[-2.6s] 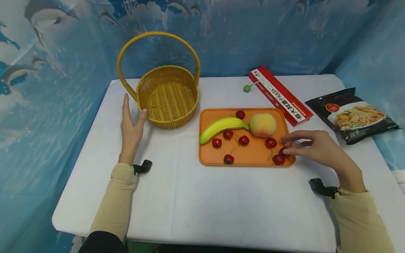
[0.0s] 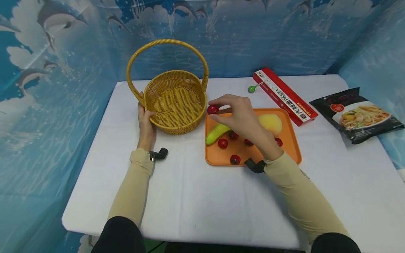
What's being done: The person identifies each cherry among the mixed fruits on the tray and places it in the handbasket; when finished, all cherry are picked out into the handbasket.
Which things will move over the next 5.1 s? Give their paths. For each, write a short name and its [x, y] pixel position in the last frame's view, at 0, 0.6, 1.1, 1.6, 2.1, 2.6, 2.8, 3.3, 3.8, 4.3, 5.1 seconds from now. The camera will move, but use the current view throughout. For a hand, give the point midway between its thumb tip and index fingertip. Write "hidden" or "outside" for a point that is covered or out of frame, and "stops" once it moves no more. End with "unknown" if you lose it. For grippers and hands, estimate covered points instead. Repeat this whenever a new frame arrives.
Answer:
red cherry: [213, 110] [187, 116] [182, 109] stops
red cherry: [284, 159] [284, 159] [284, 159] [284, 159] [284, 159] [284, 159] [284, 159] [284, 158] [290, 151] [258, 128] [205, 117]
right hand: [216, 111] [197, 111] [230, 109] [256, 115] [276, 126] [292, 141] [292, 149] [288, 159] [293, 152] [262, 130] [208, 119]

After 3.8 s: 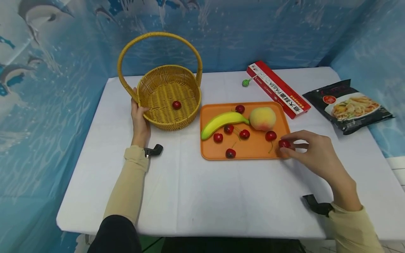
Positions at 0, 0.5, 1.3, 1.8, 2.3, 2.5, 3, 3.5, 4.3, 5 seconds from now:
red cherry: [284, 144] [253, 122] [199, 112] [184, 110] [180, 113] stops
red cherry: [230, 153] [230, 153] [230, 153] [230, 153] [230, 153] [230, 153] [230, 153] [230, 153] [230, 150] [200, 121]
right hand: [287, 145] [257, 124] [203, 114] [186, 112] [203, 113] [211, 117] [225, 133] [232, 147] [232, 151] [206, 124]

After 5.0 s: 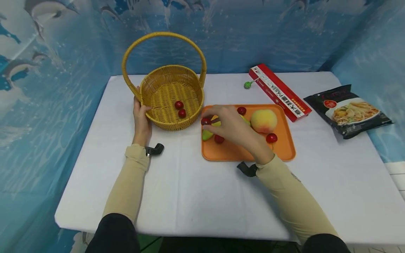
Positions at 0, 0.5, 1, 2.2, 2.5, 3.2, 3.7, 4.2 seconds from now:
red cherry: [206, 122] [193, 111] [170, 114] stops
red cherry: [219, 139] [219, 139] hidden [220, 138] [219, 140] [215, 141] [210, 151] [209, 149]
right hand: [209, 124] [195, 113] [194, 112] [227, 137] [224, 141] [220, 140] [215, 150] [212, 151]

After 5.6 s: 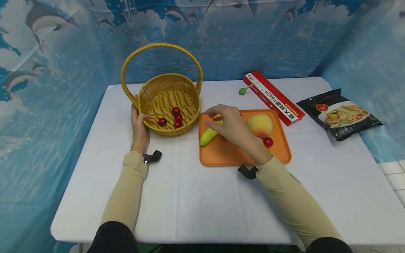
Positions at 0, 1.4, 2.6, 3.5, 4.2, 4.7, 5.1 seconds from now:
red cherry: [268, 142] [268, 142] [268, 143] [246, 138] [201, 118] [185, 113] [179, 123]
right hand: [212, 119] [279, 122] [274, 143] [250, 139] [204, 119] [190, 113] [207, 116]

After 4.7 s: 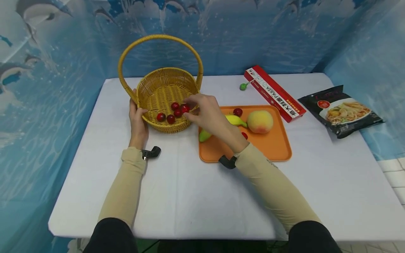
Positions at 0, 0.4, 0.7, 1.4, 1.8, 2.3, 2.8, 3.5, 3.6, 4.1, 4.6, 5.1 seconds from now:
red cherry: [185, 109] [179, 120] stops
red cherry: [244, 136] [244, 136] [244, 136] [244, 136] [242, 137] [238, 144] [236, 148] [215, 123] [210, 120] [193, 107] [186, 114] [186, 114]
right hand: [190, 109] [207, 112] [227, 119] [245, 139] [246, 142] [243, 145] [241, 149] [220, 125] [215, 122] [197, 110] [206, 111] [223, 122]

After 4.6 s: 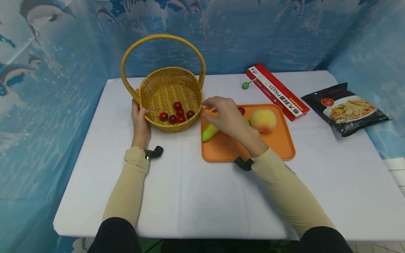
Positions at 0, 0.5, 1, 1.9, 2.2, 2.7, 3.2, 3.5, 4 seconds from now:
red cherry: [230, 131] [230, 131] [230, 131] [224, 139] [225, 142] [218, 127] [202, 105] [194, 96] [193, 100]
right hand: [209, 110] [225, 121] [235, 132] [229, 140] [228, 142] [220, 129] [204, 105] [197, 97] [205, 95]

